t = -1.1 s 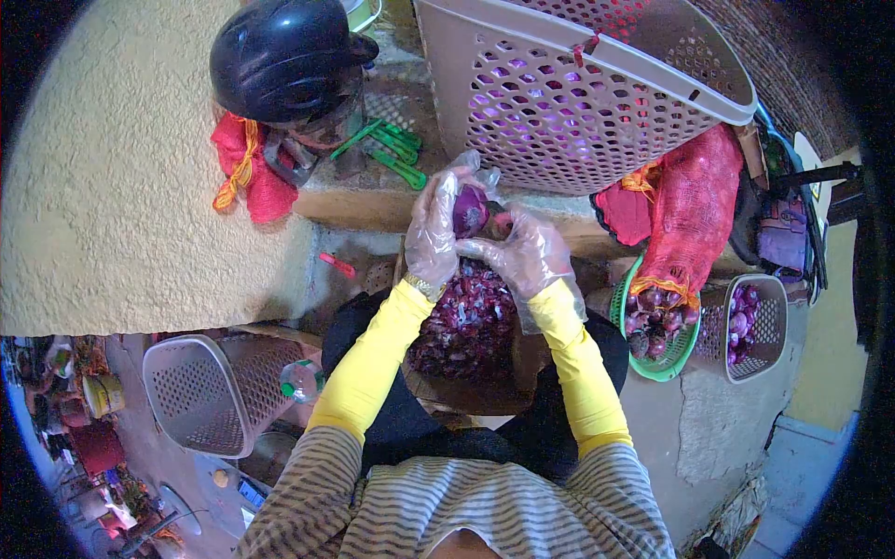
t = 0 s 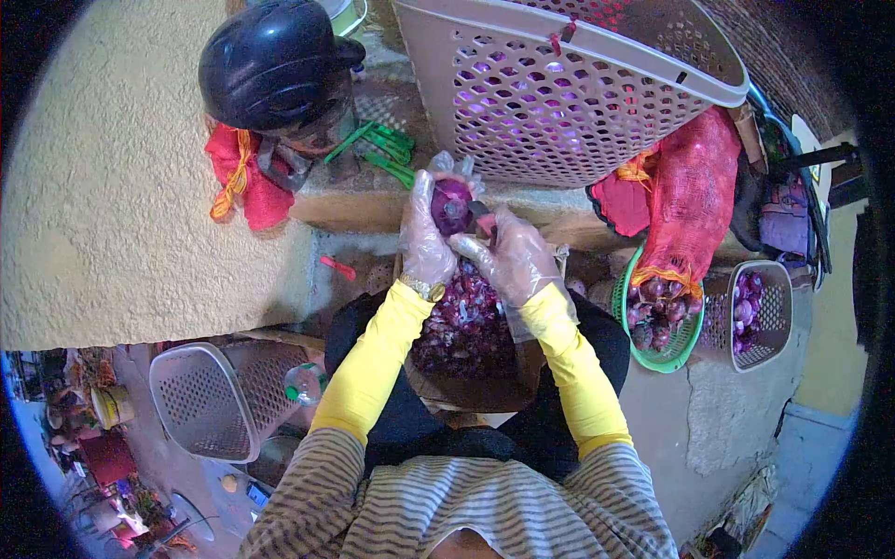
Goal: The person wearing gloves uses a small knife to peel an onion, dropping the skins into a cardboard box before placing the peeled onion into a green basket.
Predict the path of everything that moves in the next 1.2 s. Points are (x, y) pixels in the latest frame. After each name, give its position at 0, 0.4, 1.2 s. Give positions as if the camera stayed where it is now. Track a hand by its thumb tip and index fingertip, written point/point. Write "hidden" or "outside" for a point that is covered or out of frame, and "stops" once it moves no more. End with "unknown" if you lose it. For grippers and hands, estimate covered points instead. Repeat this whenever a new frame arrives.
left hand: (425, 178)/(453, 167) (414, 178)/(435, 158) (401, 186)/(432, 170)

